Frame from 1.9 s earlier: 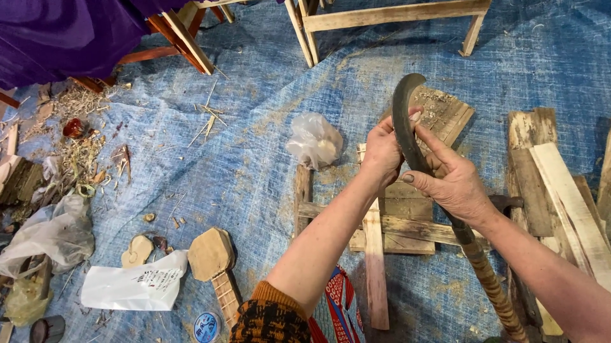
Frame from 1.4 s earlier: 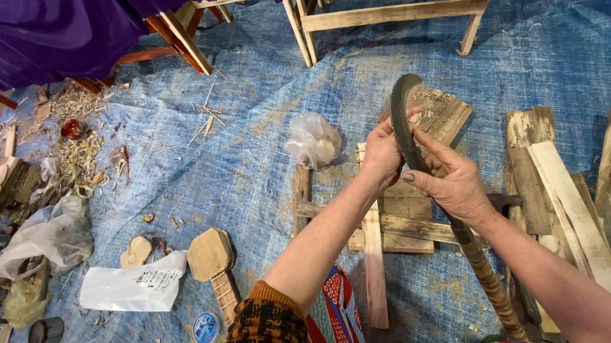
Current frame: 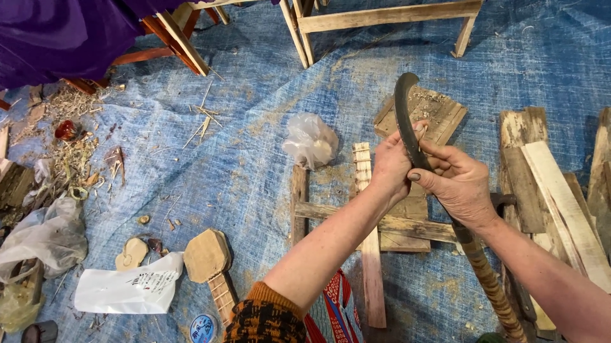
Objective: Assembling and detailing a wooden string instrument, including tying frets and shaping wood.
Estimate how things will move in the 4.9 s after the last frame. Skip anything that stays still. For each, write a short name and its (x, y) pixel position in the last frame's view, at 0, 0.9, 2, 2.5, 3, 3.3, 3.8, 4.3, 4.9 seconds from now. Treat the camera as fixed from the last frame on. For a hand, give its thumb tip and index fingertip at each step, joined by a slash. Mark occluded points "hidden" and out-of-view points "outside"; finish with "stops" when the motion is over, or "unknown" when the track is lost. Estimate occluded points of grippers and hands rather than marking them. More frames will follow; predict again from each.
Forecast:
curved machete with wrapped handle: (456, 224) (459, 221) (520, 197) (486, 211) (486, 211) (484, 211) (473, 218) (492, 210) (489, 212)
small thin wooden stick: (420, 134) (427, 147) (437, 139) (441, 132) (459, 148) (448, 134) (418, 139) (438, 142) (453, 142)
left hand: (420, 129)/(420, 127) (422, 133)/(427, 138) (423, 135)/(428, 131) (430, 133)/(432, 133) (447, 148)/(451, 146) (441, 141)/(453, 132) (404, 122)/(412, 115) (411, 125)/(409, 108) (446, 139)/(449, 138)
right hand: (411, 172)/(424, 138) (418, 173)/(433, 141) (494, 131)/(509, 100) (470, 155)/(466, 120) (472, 156)/(464, 125) (468, 159)/(463, 120) (437, 176)/(450, 130) (467, 157)/(479, 128) (459, 155)/(468, 131)

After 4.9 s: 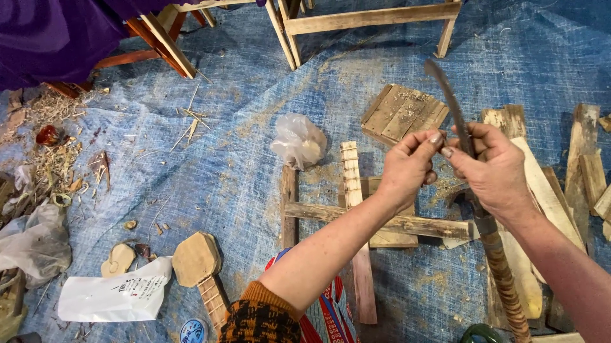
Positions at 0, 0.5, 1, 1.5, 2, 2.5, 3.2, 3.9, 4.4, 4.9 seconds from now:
curved machete with wrapped handle: (480, 210) (460, 226) (459, 228) (459, 227) (459, 227) (457, 228) (451, 224) (453, 224) (452, 225) (449, 227)
small thin wooden stick: (443, 141) (424, 121) (424, 127) (426, 126) (426, 131) (426, 135) hidden hidden hidden hidden
left hand: (436, 139)/(439, 138) (418, 127)/(425, 112) (422, 129)/(427, 113) (423, 131)/(427, 116) (423, 136)/(427, 121) (426, 143)/(428, 125) (420, 143)/(422, 127) (418, 135)/(421, 128) (421, 129)/(423, 126) (414, 142)/(417, 132)
right hand: (449, 154)/(457, 130) (424, 185)/(433, 134) (420, 186)/(427, 135) (421, 185)/(428, 137) (422, 185)/(427, 144) (424, 187)/(428, 149) (421, 185)/(424, 151) (422, 186)/(425, 152) (421, 188)/(424, 144) (419, 191)/(421, 157)

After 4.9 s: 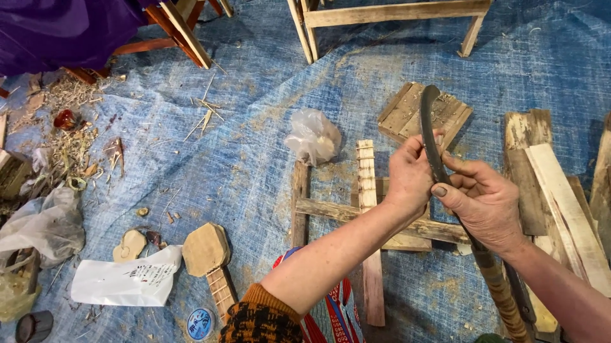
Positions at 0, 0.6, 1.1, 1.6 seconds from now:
left hand: (439, 146)/(442, 136) (444, 149)/(447, 143) (444, 142)/(448, 145) (445, 146)/(453, 143)

